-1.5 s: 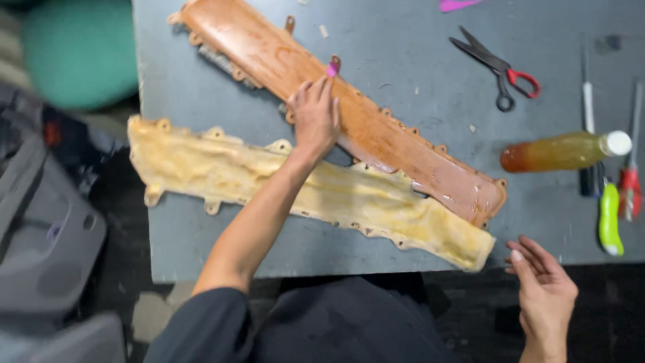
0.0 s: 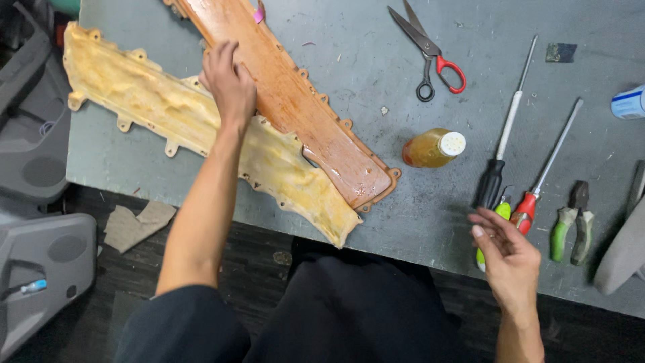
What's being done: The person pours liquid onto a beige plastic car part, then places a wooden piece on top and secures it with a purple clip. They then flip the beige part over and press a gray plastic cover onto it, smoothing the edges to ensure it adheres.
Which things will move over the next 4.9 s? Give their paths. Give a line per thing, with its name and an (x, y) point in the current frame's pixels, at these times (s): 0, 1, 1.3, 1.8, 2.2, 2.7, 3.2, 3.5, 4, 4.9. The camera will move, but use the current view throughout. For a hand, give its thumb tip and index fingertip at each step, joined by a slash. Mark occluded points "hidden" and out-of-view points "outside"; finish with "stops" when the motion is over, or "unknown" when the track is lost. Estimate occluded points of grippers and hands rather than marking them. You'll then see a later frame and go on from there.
bottle of amber glue with white cap: (431, 148) (437, 165) (455, 198) (442, 199) (436, 187) (434, 189) (420, 196) (430, 197) (436, 191) (445, 185)
left hand: (239, 68)/(236, 45) (307, 233)/(305, 214) (338, 241)/(336, 229) (293, 228)/(292, 220) (284, 201)/(288, 198) (282, 194)/(288, 192) (291, 197)/(298, 198) (289, 202)/(292, 204) (270, 207)/(271, 199) (400, 252)/(401, 243)
right hand: (479, 232)/(483, 212) (421, 178)/(437, 155) (434, 208)/(452, 186) (426, 214)/(449, 189) (412, 196)/(429, 181) (416, 196)/(435, 183) (405, 202)/(425, 188) (413, 203)/(430, 192) (415, 205)/(428, 189) (430, 207)/(448, 176)

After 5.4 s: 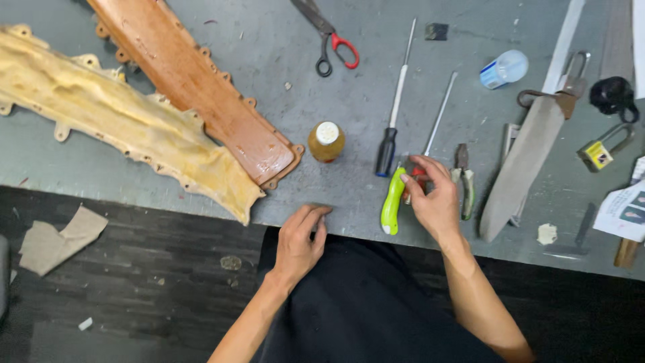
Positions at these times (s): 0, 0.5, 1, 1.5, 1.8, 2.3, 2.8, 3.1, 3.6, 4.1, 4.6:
bottle of amber glue with white cap: (326, 141) (326, 141) (326, 141) (339, 146) (363, 102) (371, 83) (386, 59) (379, 81) stops
left hand: (322, 222)/(327, 210) (309, 230)/(322, 214) (290, 219)/(299, 206) (246, 210)/(253, 199) (233, 207)/(238, 197) (227, 216)/(231, 202) (235, 226)/(237, 214) (252, 231)/(252, 221) (253, 227)/(260, 219) (186, 228)/(187, 220) outside
right hand: (404, 179)/(413, 158) (407, 165)/(413, 144) (340, 179)/(372, 123) (335, 161)/(345, 147) (355, 119)/(371, 102) (359, 105)/(379, 75) (372, 93)/(397, 59) (354, 155)/(358, 136) (324, 152)/(324, 146) (333, 161)/(335, 148) (303, 209)/(309, 202)

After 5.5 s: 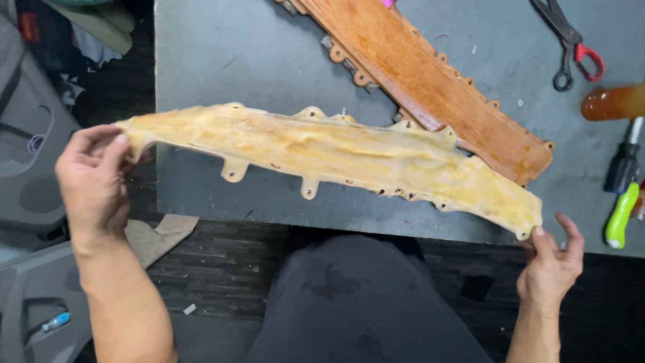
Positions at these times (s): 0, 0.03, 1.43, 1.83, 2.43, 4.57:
gray cover with yellow glued backing: (333, 154) (332, 155) (364, 232) (356, 223) (354, 262) (346, 74)
left hand: (121, 140)/(117, 133) (116, 140)/(111, 133) (203, 310)/(203, 297) (205, 304)/(207, 290) (189, 305)/(193, 291) unknown
right hand: (535, 231)/(553, 217) (537, 230)/(553, 216) (558, 201)/(580, 175) (453, 250)/(466, 213) (453, 253)/(449, 244) (511, 130)/(517, 114)

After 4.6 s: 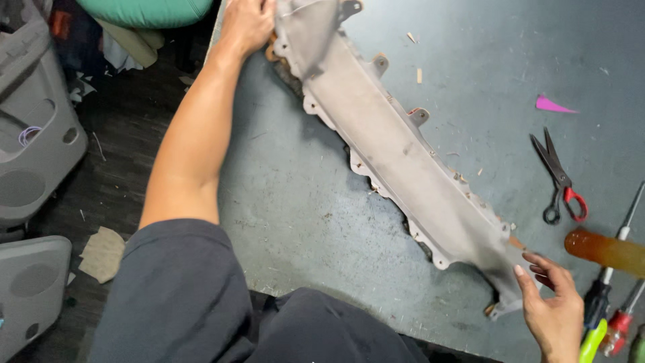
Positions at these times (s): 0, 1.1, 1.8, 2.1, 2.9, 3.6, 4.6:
gray cover with yellow glued backing: (388, 151) (358, 260) (323, 248) (302, 248) (297, 249) (302, 246) (310, 235)
right hand: (519, 270)/(530, 258) (290, 176)/(289, 162) (296, 185)/(297, 179) (300, 190)/(297, 186) (293, 175)/(291, 176) (282, 178)/(278, 175) (276, 195)/(273, 176)

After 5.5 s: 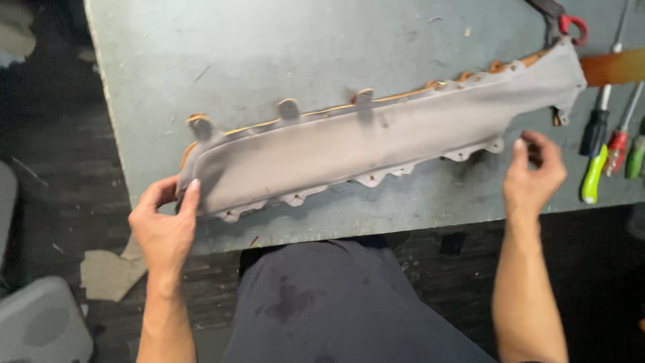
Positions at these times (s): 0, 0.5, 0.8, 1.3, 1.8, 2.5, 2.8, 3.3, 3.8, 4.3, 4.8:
gray cover with yellow glued backing: (373, 139) (380, 133) (362, 132) (387, 131) (423, 121) (429, 128) (432, 125) (438, 122) (439, 121) (441, 121) (447, 117)
orange-brown trim panel: (373, 137) (369, 132) (353, 132) (355, 149) stops
left hand: (192, 183)/(178, 176) (170, 184)/(158, 181) (120, 205)/(106, 208) (455, 82)/(451, 60) (489, 85)/(486, 68) (494, 74)/(493, 66) (521, 78)/(518, 69) (511, 77)/(507, 72) (513, 78)/(509, 73) (515, 76)/(512, 72) (520, 70)/(518, 67)
right hand: (517, 144)/(522, 135) (550, 59)/(553, 44) (527, 54)/(528, 34) (536, 60)/(538, 50) (545, 63)/(549, 57) (545, 71)/(543, 64) (531, 104)/(530, 100) (526, 106)/(525, 106) (526, 105)/(525, 105) (522, 102)/(519, 106) (519, 110)/(518, 107)

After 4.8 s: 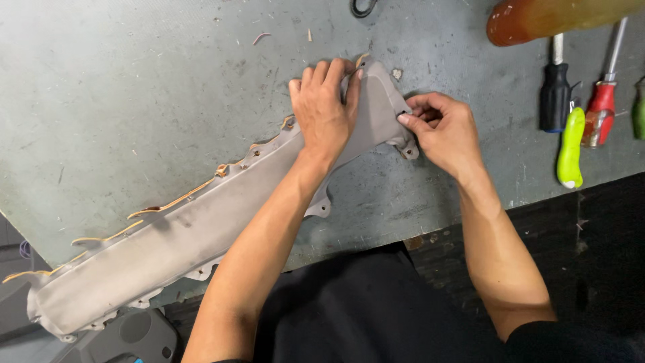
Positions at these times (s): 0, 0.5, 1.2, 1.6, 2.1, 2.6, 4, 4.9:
gray cover with yellow glued backing: (220, 215) (220, 214) (227, 215) (220, 223) (196, 231) (201, 228) (205, 224) (212, 222)
left hand: (359, 72)/(352, 70) (358, 73)/(351, 70) (412, 161)/(390, 114) (329, 170)/(295, 139) (259, 161)/(248, 157) (255, 158)/(246, 159) (272, 141)/(260, 145) (277, 136)/(264, 135)
right hand: (403, 115)/(408, 106) (403, 114)/(408, 106) (405, 114)/(412, 102) (403, 121)/(410, 105) (288, 139)/(284, 126) (288, 131)/(295, 123) (292, 130)/(297, 116) (286, 125)/(293, 111)

